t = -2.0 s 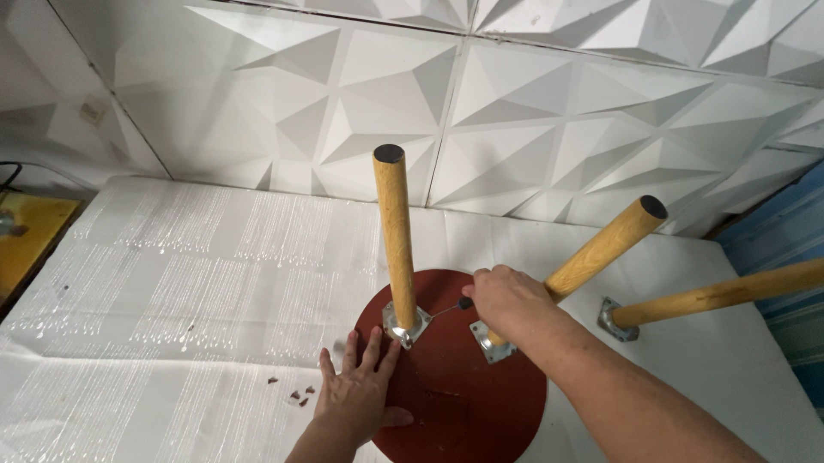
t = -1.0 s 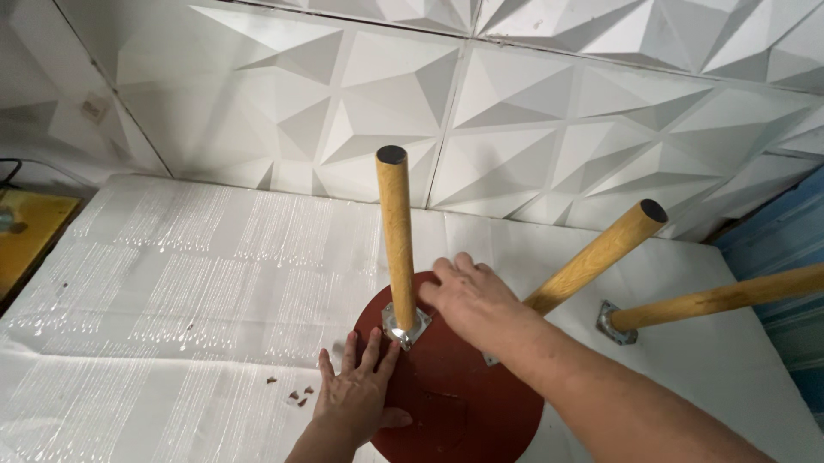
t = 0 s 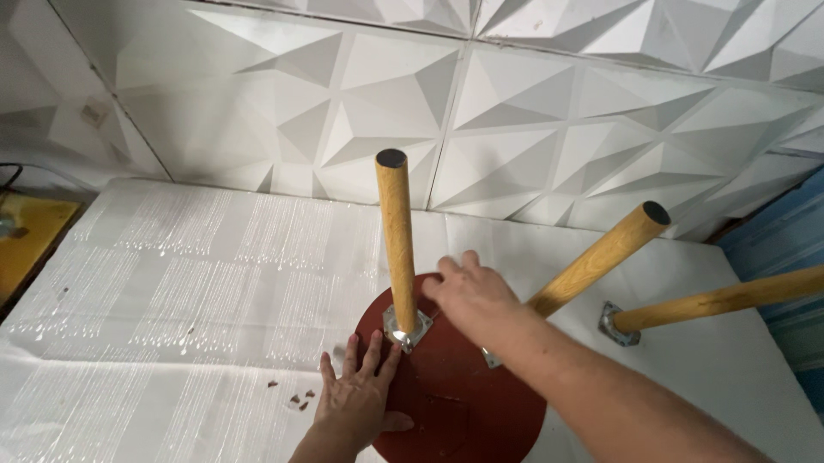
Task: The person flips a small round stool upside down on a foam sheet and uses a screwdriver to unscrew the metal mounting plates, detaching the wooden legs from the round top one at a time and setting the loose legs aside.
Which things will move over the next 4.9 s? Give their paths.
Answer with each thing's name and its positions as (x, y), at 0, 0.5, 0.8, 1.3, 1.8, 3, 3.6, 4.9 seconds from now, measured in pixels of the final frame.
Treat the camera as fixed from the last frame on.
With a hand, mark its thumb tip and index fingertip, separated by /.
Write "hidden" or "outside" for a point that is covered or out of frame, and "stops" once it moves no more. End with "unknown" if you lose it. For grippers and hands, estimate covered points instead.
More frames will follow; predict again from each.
screwdriver with black and blue handle: hidden (444, 310) (454, 328) (471, 355) (468, 365) (464, 337) (474, 328) (460, 320)
right hand: (462, 304)/(444, 291) (471, 308)/(452, 282) (469, 314)/(446, 293) (471, 380)/(482, 368) (463, 391)/(477, 381) (478, 355)/(484, 341) (487, 339)/(497, 338) (481, 330)/(474, 319)

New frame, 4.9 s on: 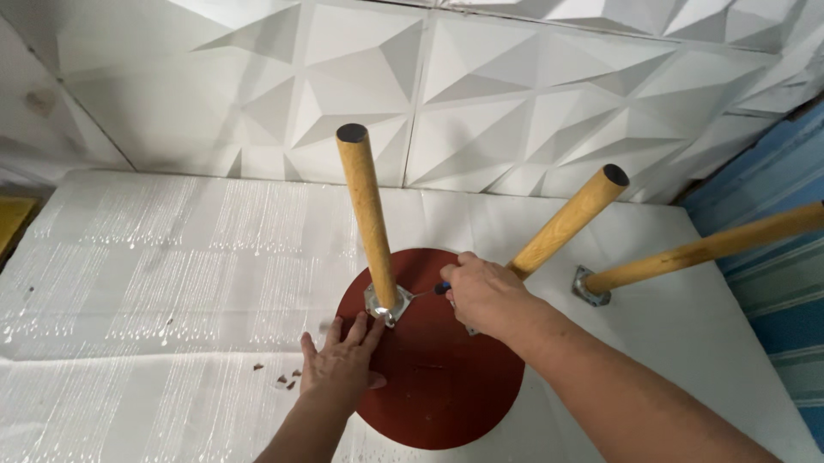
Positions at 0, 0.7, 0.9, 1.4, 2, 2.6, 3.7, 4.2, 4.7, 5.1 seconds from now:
screwdriver with black and blue handle: (439, 289) (413, 285) (434, 282) (431, 282) (429, 282) (427, 281) (424, 268) (419, 267) (423, 270) (399, 266)
right hand: (460, 298)/(453, 288) (430, 280)/(421, 267) (450, 278)/(448, 269) (449, 282)/(443, 270) (439, 277)/(419, 271) (454, 285)/(429, 263) (418, 261)/(418, 240) (409, 266)/(412, 242) (417, 265)/(415, 245) (409, 272)/(410, 250)

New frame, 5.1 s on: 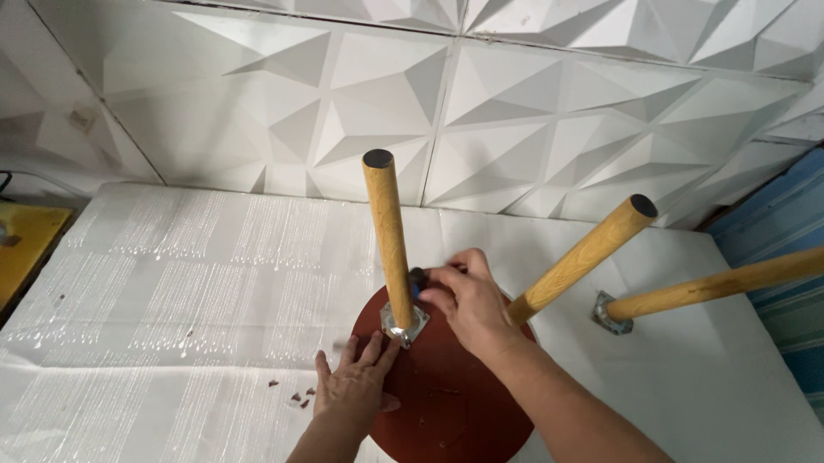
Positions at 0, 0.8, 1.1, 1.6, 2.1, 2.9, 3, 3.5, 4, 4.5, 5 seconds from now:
screwdriver with black and blue handle: (417, 287) (365, 362) (374, 363) (453, 285) (448, 292) (440, 292) (450, 292) (446, 295) (442, 294) (434, 289) (438, 295)
left hand: (393, 409)/(398, 337) (396, 408)/(384, 364) (394, 408)/(392, 358) (394, 407)/(397, 337) stops
right hand: (427, 293)/(428, 271) (390, 369)/(372, 355) (391, 357)/(376, 348) (457, 273)/(466, 269) (445, 279)/(456, 277) (438, 288)/(444, 272) (446, 280)/(457, 267) (455, 288)/(446, 278) (441, 284)/(442, 260) (432, 288)/(421, 266) (442, 279)/(439, 270)

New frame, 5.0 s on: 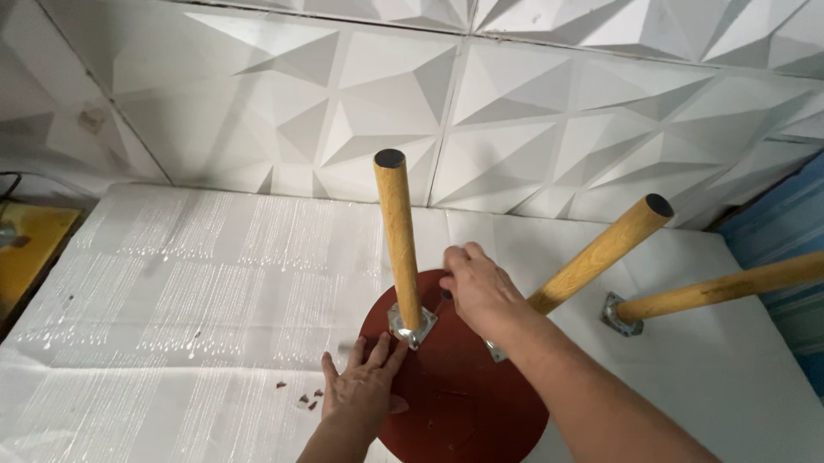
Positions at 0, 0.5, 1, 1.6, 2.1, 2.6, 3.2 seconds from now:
left hand: (401, 411)/(405, 339) (404, 411)/(406, 339) (404, 413)/(406, 338) (401, 394)/(393, 336) (410, 402)/(399, 344) stops
right hand: (450, 280)/(447, 271) (466, 298)/(465, 296) (458, 299)/(449, 290) (459, 299)/(446, 283) (473, 301)/(455, 284) (467, 301)/(447, 292) (438, 297)/(445, 277)

